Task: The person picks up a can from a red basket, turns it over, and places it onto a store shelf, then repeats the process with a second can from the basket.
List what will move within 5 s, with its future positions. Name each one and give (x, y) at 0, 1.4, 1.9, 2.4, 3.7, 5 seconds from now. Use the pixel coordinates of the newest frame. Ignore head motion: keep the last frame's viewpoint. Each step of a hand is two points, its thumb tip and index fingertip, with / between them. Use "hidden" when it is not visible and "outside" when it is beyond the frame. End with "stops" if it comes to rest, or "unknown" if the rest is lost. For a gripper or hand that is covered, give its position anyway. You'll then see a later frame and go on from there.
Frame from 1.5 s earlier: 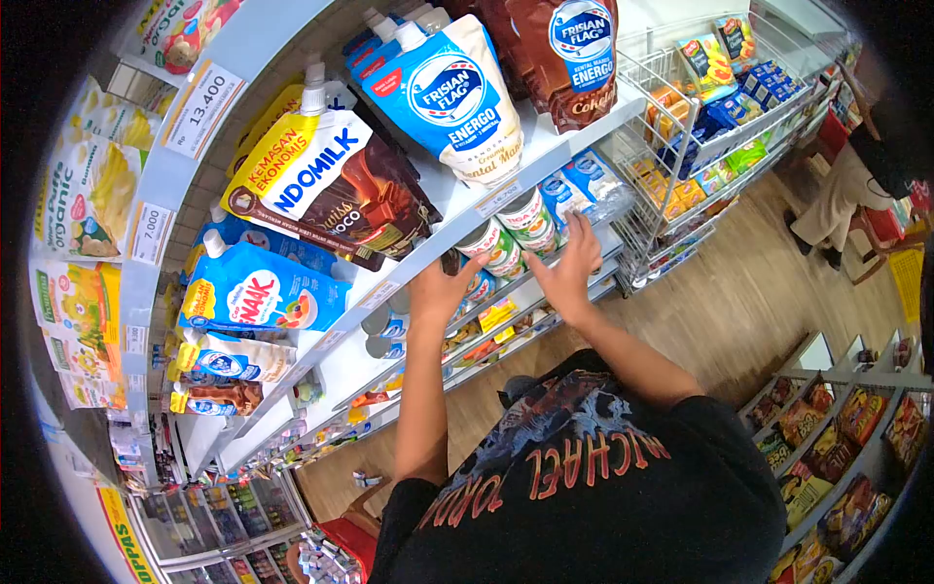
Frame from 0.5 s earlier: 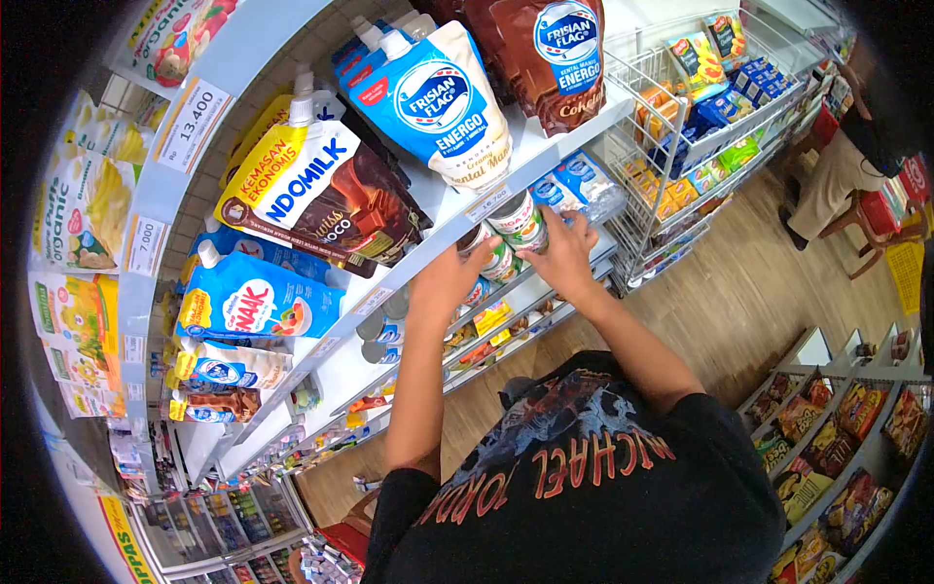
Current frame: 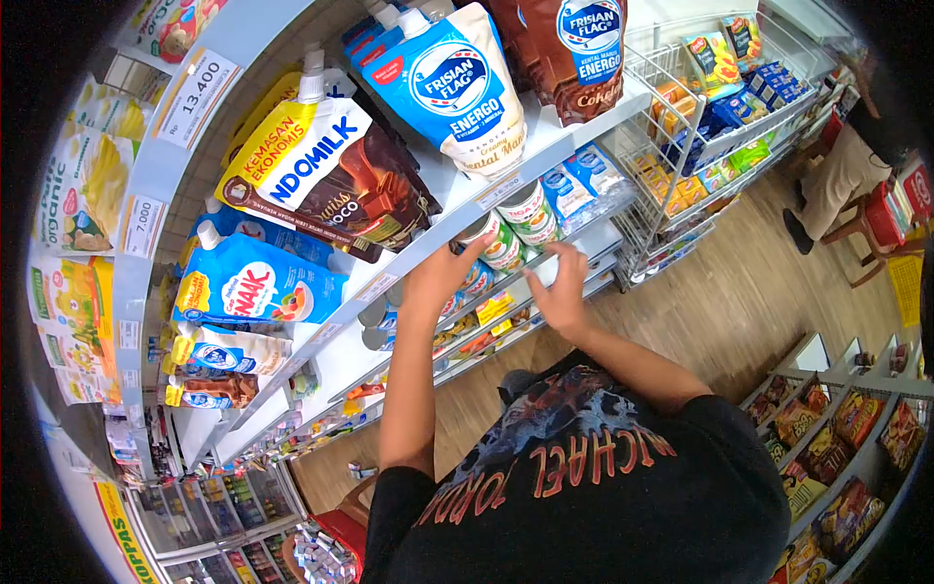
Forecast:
blue and white milk can: hidden hidden hidden hidden (503, 557) (486, 544)
left hand: (492, 234)/(463, 215) (384, 348)/(359, 334) (380, 379)/(359, 370) (530, 468)/(536, 469) (649, 514)/(649, 506) (504, 519)/(500, 510)
right hand: (529, 269)/(554, 236) (416, 379)/(398, 343) (472, 350)/(460, 339) (658, 325)/(658, 326) (628, 381)/(628, 373) (492, 523)/(488, 534)

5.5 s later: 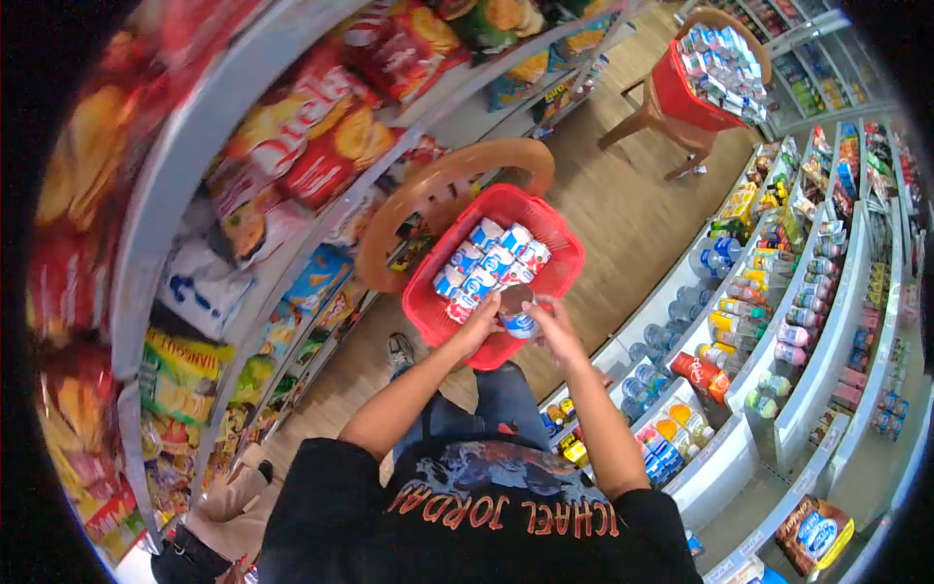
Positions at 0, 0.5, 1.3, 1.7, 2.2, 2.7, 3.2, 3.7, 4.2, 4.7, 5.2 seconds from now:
blue and white milk can: (518, 311) (370, 430) (406, 537) (546, 567) (625, 583) (689, 558) (685, 541) (681, 541) (677, 537) stops
left hand: (493, 290)/(503, 288) (345, 367)/(409, 367) (390, 480)/(451, 489) (566, 532)/(583, 532) (663, 561)/(656, 556) (706, 545)/(709, 542) (675, 541)/(703, 539) (669, 538)/(700, 539) (667, 539)/(698, 537) (668, 539)/(698, 537) (673, 515)/(697, 510)
right hand: (523, 302)/(532, 295) (396, 452)/(419, 412) (399, 547)/(443, 531) (533, 583)/(566, 564) outside/(656, 577) (687, 563)/(712, 568) (686, 548)/(705, 554) (690, 552)/(703, 559) (688, 550)/(695, 556) (686, 548)/(691, 556) (644, 535)/(661, 534)

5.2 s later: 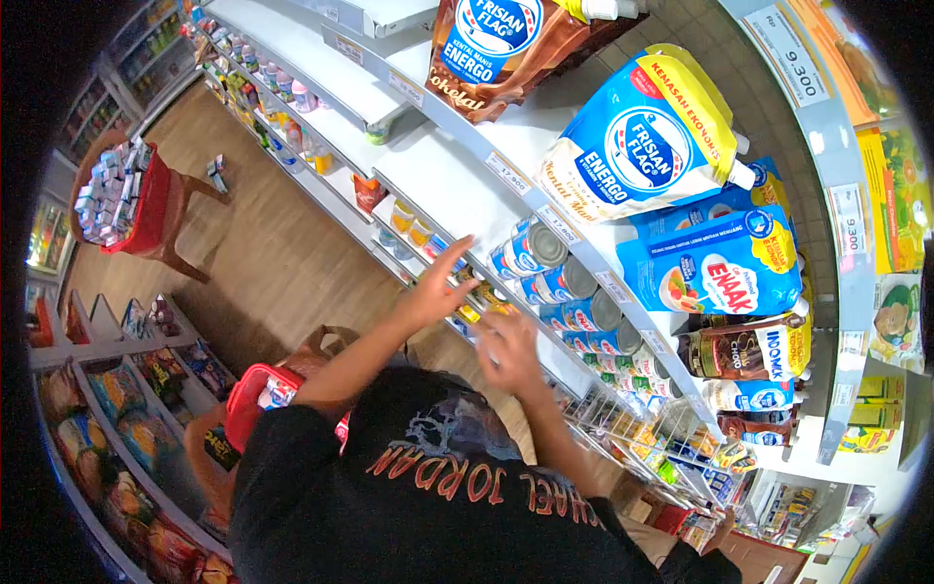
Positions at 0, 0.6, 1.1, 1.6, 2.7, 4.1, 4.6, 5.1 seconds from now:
blue and white milk can: (313, 455) (313, 455) (313, 455) (313, 455) (313, 455) (307, 459) (300, 470) (288, 505)
left hand: (473, 281)/(471, 242) (390, 390)/(386, 387) (411, 491)/(410, 490) (404, 524)/(402, 521) (350, 531)/(347, 525) (308, 466)/(308, 450) (306, 481)/(304, 464) (300, 521)/(302, 503)
right hand: (483, 338)/(484, 316) (526, 447)/(523, 443) (542, 428)/(538, 426) (500, 456)/(503, 455) (341, 430)/(336, 426) (304, 466)/(289, 456) (300, 481)/(292, 473) (284, 500)/(275, 492)

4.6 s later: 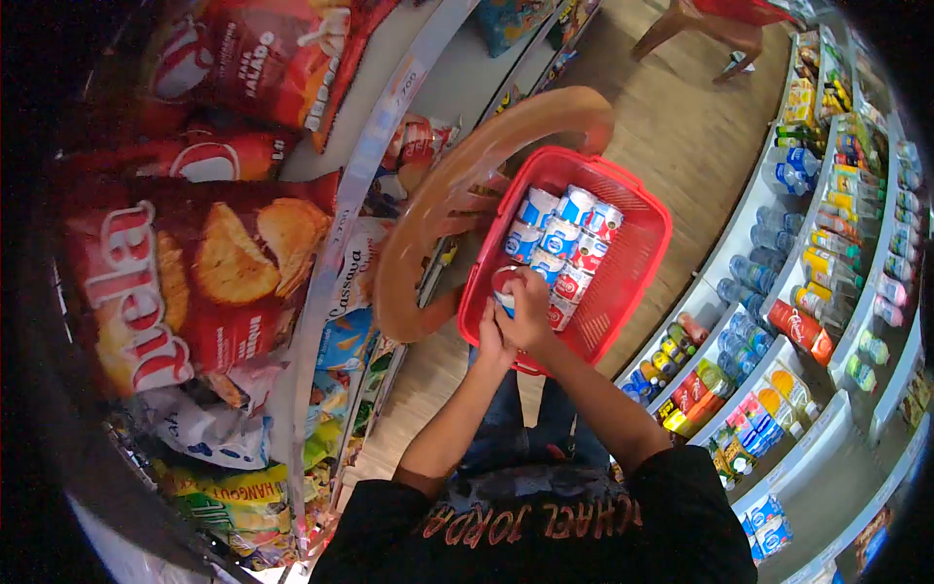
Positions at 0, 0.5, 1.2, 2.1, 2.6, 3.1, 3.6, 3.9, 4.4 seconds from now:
blue and white milk can: (508, 288) (547, 388) (665, 557) outside (662, 575) outside outside outside (725, 562)
left hand: (488, 294)/(510, 283) (512, 408)/(531, 384) outside outside/(666, 543) outside/(657, 525) outside/(657, 572) outside outside (709, 577)/(745, 565)
right hand: (498, 299)/(511, 286) (556, 380)/(578, 371) (727, 516)/(672, 497) outside/(657, 552) outside/(671, 564) outside outside outside (710, 569)/(715, 557)

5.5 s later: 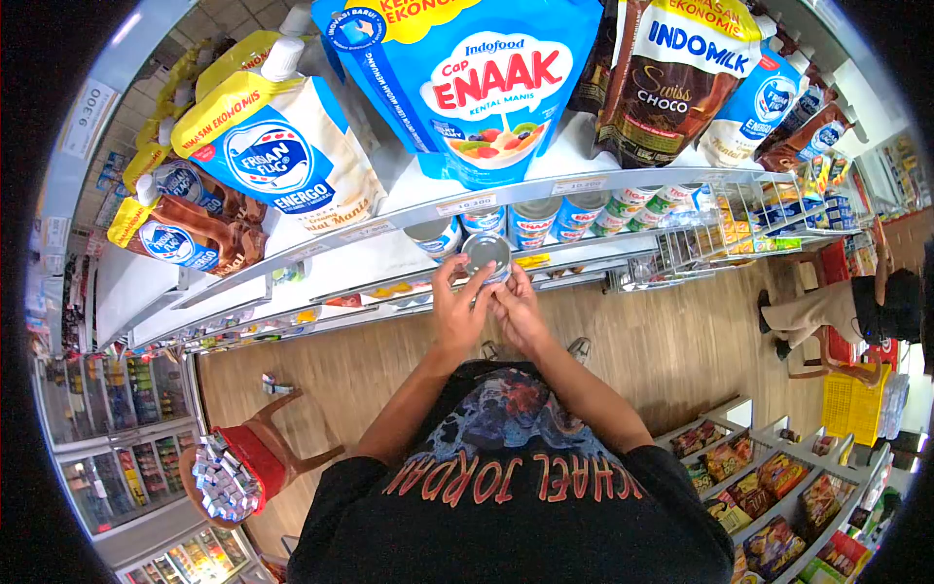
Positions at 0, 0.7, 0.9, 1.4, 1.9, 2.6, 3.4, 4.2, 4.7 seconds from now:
blue and white milk can: (486, 258) (486, 236) stops
left hand: (490, 285)/(490, 263) (491, 268)/(494, 250) (496, 269)/(494, 248) (505, 269)/(495, 238) (510, 261)/(497, 234) (502, 258)/(493, 236) (509, 414)/(509, 414) (620, 473)/(616, 473) (602, 497)/(600, 493)
right hand: (497, 280)/(502, 255) (502, 257)/(504, 257) (501, 254)/(502, 256) (493, 249)/(491, 256) (497, 242)/(496, 245) (498, 265)/(503, 259) (639, 315)/(637, 318) (625, 336)/(625, 336) (568, 415)/(568, 407)

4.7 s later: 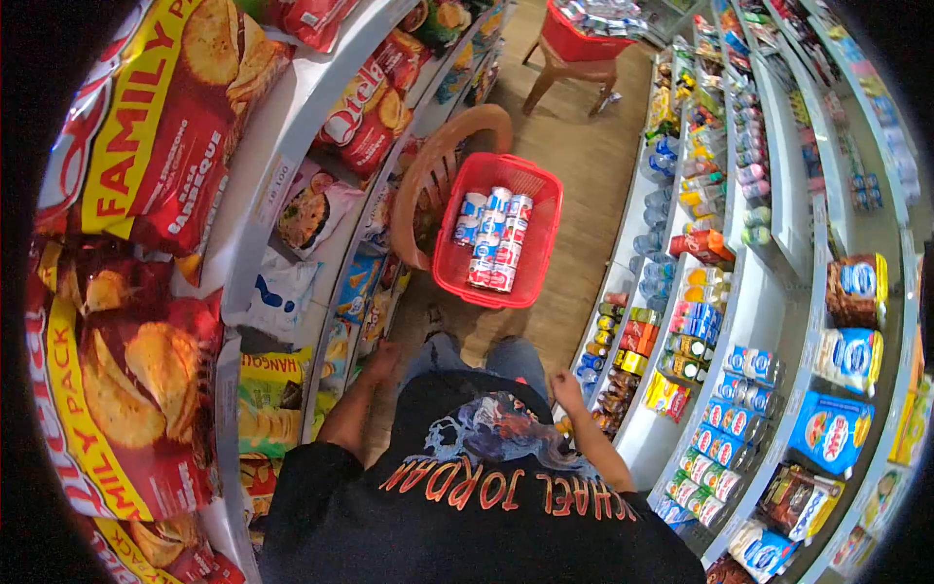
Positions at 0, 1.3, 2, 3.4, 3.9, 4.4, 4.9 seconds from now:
blue and white milk can: (466, 229) (461, 238) (470, 243) (518, 239) (556, 287) (635, 381) (690, 435)
left hand: (404, 351)/(405, 348) (459, 241)/(464, 244) (453, 241)/(458, 240) (485, 194)/(534, 191) (545, 233)/(592, 251) (657, 340)/(670, 353) (716, 427)/(712, 414)
right hand: (551, 371)/(555, 373) (469, 240)/(470, 216) (478, 238)/(487, 231) (519, 273)/(560, 195) (545, 311)/(610, 264) (634, 413)/(686, 386) (684, 454)/(724, 444)

